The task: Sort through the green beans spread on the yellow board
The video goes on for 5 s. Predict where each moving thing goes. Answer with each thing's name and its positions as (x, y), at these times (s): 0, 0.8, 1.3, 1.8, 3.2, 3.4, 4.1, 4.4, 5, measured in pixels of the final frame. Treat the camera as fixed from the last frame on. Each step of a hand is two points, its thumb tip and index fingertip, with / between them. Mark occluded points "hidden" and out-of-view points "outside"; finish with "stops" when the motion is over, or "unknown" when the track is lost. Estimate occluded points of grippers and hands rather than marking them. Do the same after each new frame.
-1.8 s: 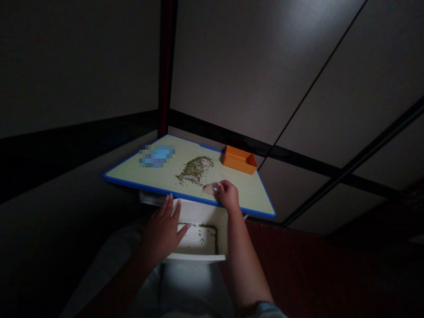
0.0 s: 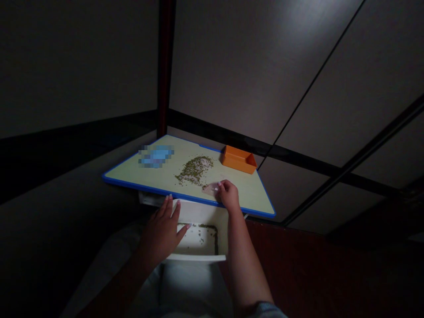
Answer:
clear plastic scraper: (211, 188) (210, 179) (208, 185) (212, 189) (220, 189) (219, 189) (217, 191) stops
right hand: (219, 183)/(218, 187) (217, 177)/(215, 178) (216, 181)/(212, 182) (220, 184)/(217, 185) (229, 185)/(226, 186) (227, 185)/(224, 187) (226, 187)/(222, 189) stops

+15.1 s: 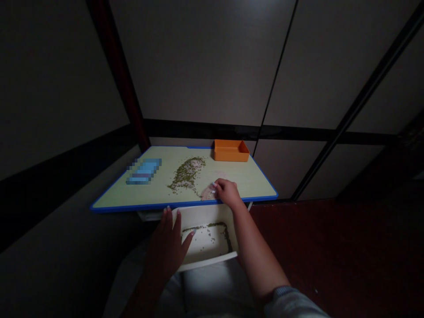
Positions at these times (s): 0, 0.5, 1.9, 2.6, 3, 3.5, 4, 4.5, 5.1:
clear plastic scraper: (208, 192) (207, 192) (213, 188) (212, 192) (210, 190) (215, 183) (200, 193) (209, 187) (217, 182)
right hand: (215, 184)/(213, 188) (214, 185)/(211, 189) (221, 182)/(219, 184) (219, 184)/(216, 188) (218, 183)/(217, 185) (223, 178)/(222, 180) (206, 187)/(206, 189) (216, 182)/(215, 183) (224, 177)/(224, 179)

